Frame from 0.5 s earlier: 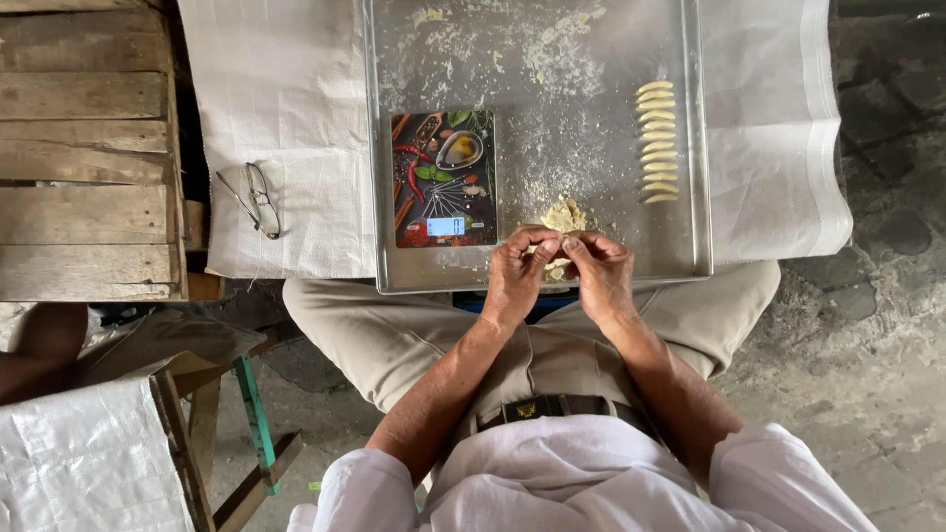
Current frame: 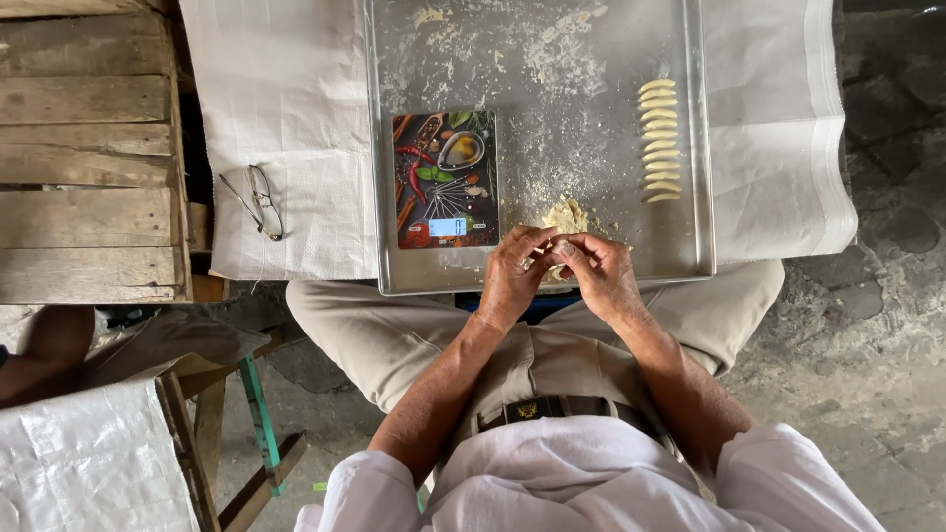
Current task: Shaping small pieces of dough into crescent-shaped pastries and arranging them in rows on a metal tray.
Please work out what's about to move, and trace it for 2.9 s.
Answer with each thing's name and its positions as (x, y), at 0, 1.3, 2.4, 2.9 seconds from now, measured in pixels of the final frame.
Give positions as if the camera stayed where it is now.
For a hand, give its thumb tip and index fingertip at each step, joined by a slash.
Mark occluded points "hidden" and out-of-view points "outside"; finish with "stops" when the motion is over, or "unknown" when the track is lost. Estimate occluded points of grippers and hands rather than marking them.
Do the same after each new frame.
left hand: (566, 253)/(558, 230) (560, 254)/(554, 245) (566, 258)/(577, 238) (567, 252)/(564, 239)
right hand: (558, 242)/(552, 247) (564, 245)/(569, 231) (568, 249)/(560, 264) (565, 245)/(556, 243)

